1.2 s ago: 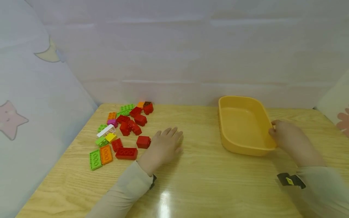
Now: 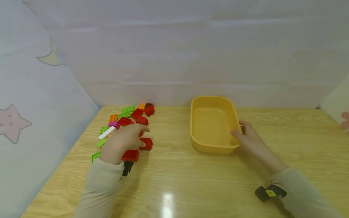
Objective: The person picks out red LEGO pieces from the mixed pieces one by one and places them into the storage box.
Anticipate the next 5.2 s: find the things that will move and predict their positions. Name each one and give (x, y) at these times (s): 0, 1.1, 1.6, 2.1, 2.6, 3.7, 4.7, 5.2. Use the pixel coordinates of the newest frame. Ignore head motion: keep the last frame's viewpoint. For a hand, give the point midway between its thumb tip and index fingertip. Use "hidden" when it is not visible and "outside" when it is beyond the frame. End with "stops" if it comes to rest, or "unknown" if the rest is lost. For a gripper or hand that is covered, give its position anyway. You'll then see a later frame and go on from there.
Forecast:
red square LEGO brick: (146, 144) (150, 142) (161, 134) (176, 119) (185, 116) (201, 131) (199, 136) (199, 136)

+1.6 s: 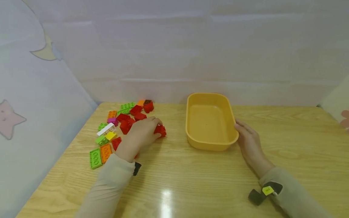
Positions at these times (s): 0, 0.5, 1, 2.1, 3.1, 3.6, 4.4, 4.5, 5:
red square LEGO brick: (160, 131) (176, 116) (184, 114) (201, 129) (199, 134) stops
left hand: (165, 130) (180, 116) (189, 113) (206, 127) (205, 124) (202, 132) (168, 144) (163, 145) (145, 148)

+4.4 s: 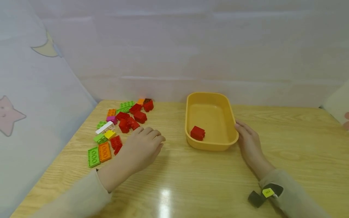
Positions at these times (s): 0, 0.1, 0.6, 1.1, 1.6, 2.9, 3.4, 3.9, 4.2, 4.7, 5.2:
long red LEGO brick: (118, 150) (118, 150) (118, 150) (118, 150) (128, 152) (150, 138) (168, 133) (181, 128) (187, 127) (201, 122) (208, 129)
left hand: (166, 144) (162, 144) (143, 148) (138, 148) (130, 151) (154, 139) (172, 133) (185, 129) (191, 126) (204, 123) (212, 131)

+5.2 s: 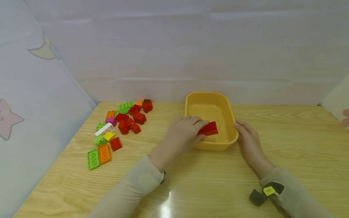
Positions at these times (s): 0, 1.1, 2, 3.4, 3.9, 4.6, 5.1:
long red LEGO brick: (208, 129) (206, 140) stops
left hand: (211, 130) (209, 138) (190, 131) (124, 136) (121, 142) (123, 143) (123, 144)

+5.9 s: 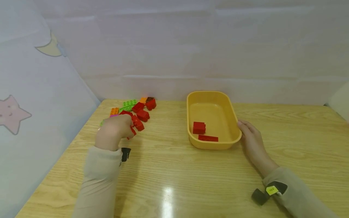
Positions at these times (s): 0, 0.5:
small red LEGO brick: (131, 133) (148, 131)
left hand: (130, 135) (151, 132)

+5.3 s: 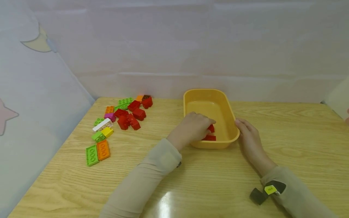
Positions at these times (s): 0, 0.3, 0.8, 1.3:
left hand: (218, 129) (219, 130) (218, 124) (207, 122)

